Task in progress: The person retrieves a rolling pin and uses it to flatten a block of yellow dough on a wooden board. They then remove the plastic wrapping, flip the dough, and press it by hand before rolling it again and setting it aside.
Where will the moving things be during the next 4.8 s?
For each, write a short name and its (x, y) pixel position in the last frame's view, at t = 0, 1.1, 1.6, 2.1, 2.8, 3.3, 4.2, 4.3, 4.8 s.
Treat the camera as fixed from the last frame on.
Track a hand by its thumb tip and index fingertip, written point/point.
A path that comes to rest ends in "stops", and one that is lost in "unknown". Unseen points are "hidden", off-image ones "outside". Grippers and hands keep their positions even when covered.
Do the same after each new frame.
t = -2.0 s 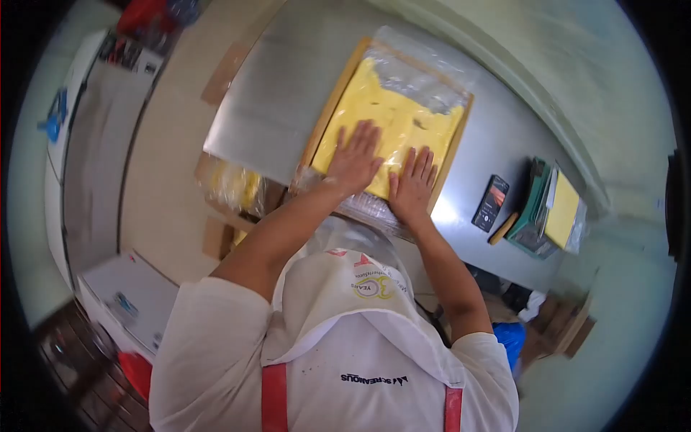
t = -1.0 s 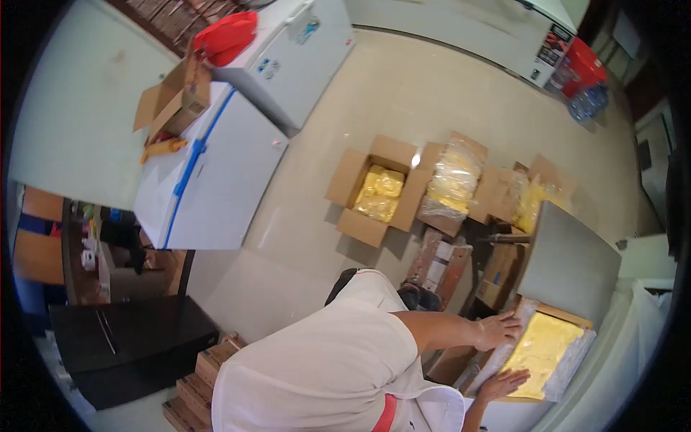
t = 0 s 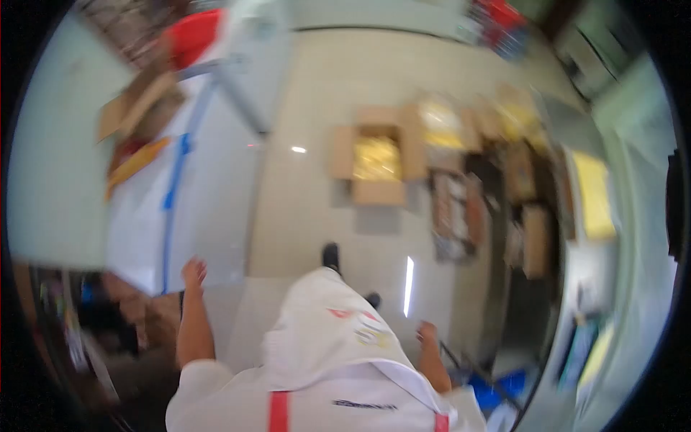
large wooden rolling pin: (136, 164) hidden outside (457, 240) (595, 184) (586, 189) (585, 189) (584, 190) (580, 193)

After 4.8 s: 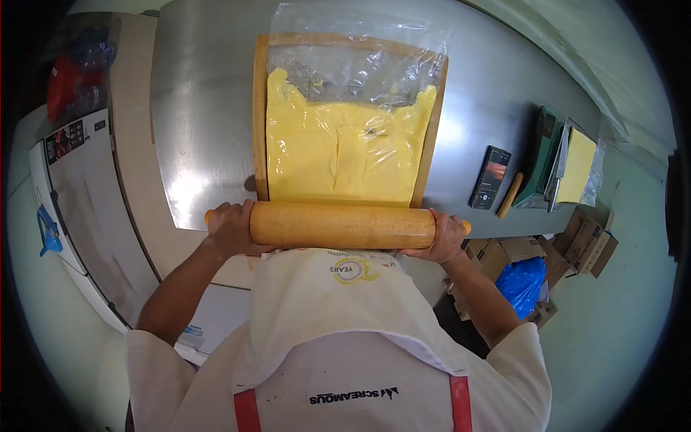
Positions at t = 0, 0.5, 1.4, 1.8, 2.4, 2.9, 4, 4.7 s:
large wooden rolling pin: (342, 226) (340, 249) (341, 217) (341, 240) (342, 217) (349, 215) (336, 222) (337, 230)
left hand: (275, 247)/(253, 208) (279, 268)/(256, 231) (274, 237)/(255, 207) (279, 261)/(253, 223) (273, 238)/(254, 200) (272, 241)/(248, 191) (266, 239)/(248, 194) (270, 246)/(248, 206)
right hand: (401, 251)/(430, 210) (397, 270)/(427, 233) (406, 240)/(431, 206) (401, 259)/(427, 224) (407, 243)/(429, 199) (414, 246)/(444, 201) (396, 246)/(427, 210) (398, 256)/(426, 215)

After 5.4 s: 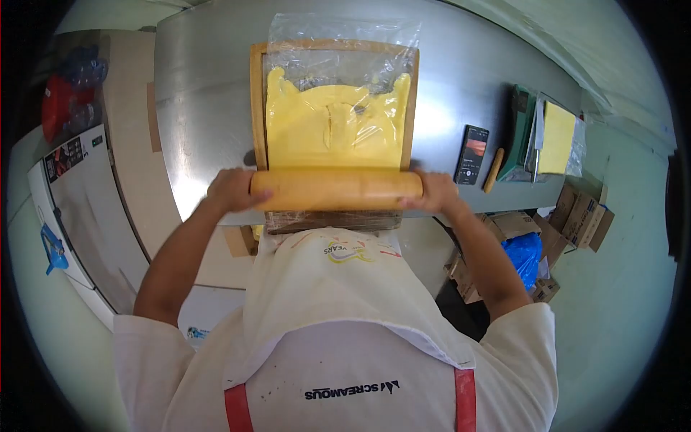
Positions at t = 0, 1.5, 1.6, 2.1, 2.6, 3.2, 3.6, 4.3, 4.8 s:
large wooden rolling pin: (336, 190) (339, 155) (339, 157) (336, 149) (334, 178) (319, 158) (307, 162) (310, 157) (318, 184)
wooden framed board with plastic-wrapped yellow dough: (335, 130) (335, 130) (335, 130) (335, 130) (335, 130) (321, 131) (313, 133) (314, 125) (261, 142)
left hand: (272, 195)/(253, 183) (268, 181)/(248, 140) (266, 182)/(244, 145) (266, 178)/(253, 133) (268, 203)/(248, 161) (253, 177)/(241, 150) (248, 193)/(227, 158) (252, 178)/(225, 145) (255, 211)/(242, 176)
right hand: (401, 204)/(413, 173) (403, 187)/(428, 145) (401, 188)/(425, 145) (400, 182)/(424, 145) (395, 199)/(416, 159) (391, 176)/(404, 143) (376, 187)/(388, 150) (371, 179)/(386, 143) (374, 197)/(393, 162)

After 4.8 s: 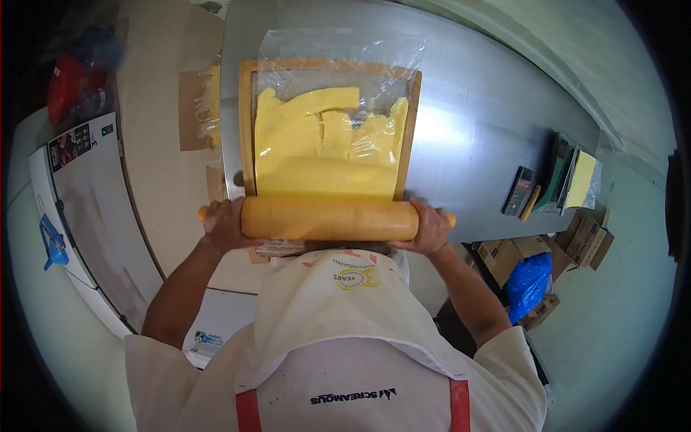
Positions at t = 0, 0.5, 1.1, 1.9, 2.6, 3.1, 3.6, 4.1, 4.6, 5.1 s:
large wooden rolling pin: (329, 219) (331, 204) (327, 209) (253, 182) (253, 182) (253, 182) (253, 182) (253, 182) (253, 182) (257, 198)
left hand: (260, 239)/(248, 202) (228, 181)/(222, 194) (217, 192)/(214, 197) (193, 218)/(182, 213) (187, 218)/(185, 211) (187, 215)/(187, 209) (188, 215)/(187, 208) (187, 217)/(188, 211) (188, 222)/(193, 217) (192, 212)/(186, 184)
right hand: (389, 238)/(413, 201) (431, 190)/(429, 196) (425, 191)/(426, 200) (398, 217)/(407, 205) (382, 247)/(386, 238) (383, 244)/(387, 233) (384, 243)/(388, 233) (384, 243)/(387, 233) (388, 243)/(389, 235) (317, 242)/(344, 198)

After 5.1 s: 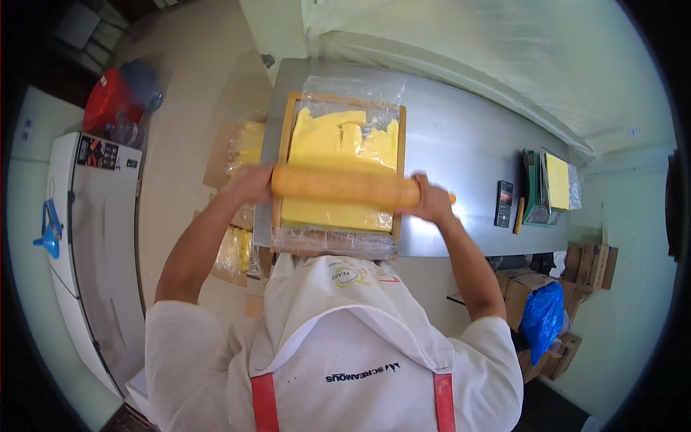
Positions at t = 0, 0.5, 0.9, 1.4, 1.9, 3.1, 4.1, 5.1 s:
large wooden rolling pin: (344, 187) (344, 208) (347, 181) (344, 193) (345, 180) (346, 134) (346, 138) (354, 133)
left hand: (276, 197)/(277, 171) (281, 227)/(275, 196) (302, 131)/(297, 121) (339, 131)/(335, 114) (286, 207)/(277, 172) (286, 168)/(276, 144) (292, 168)/(274, 154) (290, 150)/(277, 153)
right hand: (397, 211)/(415, 178) (391, 235)/(411, 203) (408, 164)/(412, 172) (405, 190)/(412, 188) (391, 214)/(411, 181) (396, 178)/(411, 149) (401, 180)/(414, 171) (405, 160)/(411, 164)

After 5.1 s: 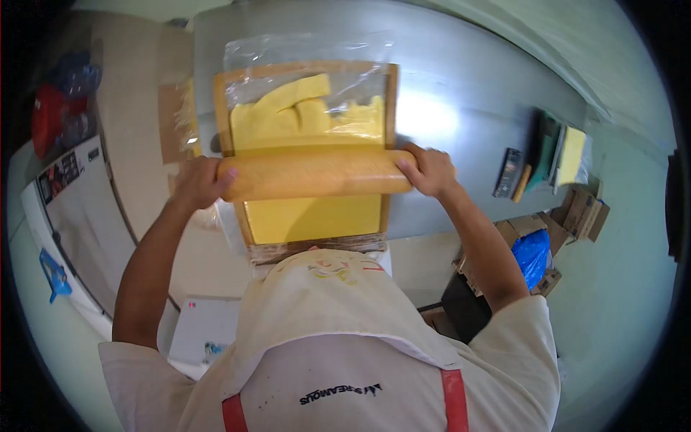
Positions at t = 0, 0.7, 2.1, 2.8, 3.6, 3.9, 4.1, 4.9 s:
large wooden rolling pin: (316, 175) (361, 218) (414, 134) stops
left hand: (235, 174)/(222, 170) (322, 192)/(317, 168) (338, 115)/(315, 87) (342, 116)/(319, 88) (333, 114)/(314, 87) (327, 124)/(303, 95) (328, 156)/(307, 122) unknown
right hand: (395, 163)/(403, 151) (401, 267)/(419, 240) (479, 207)/(491, 206) (480, 208)/(492, 206) (480, 209)/(493, 207) (480, 207)/(491, 207) (494, 195)/(506, 194) (332, 46)/(337, 40)

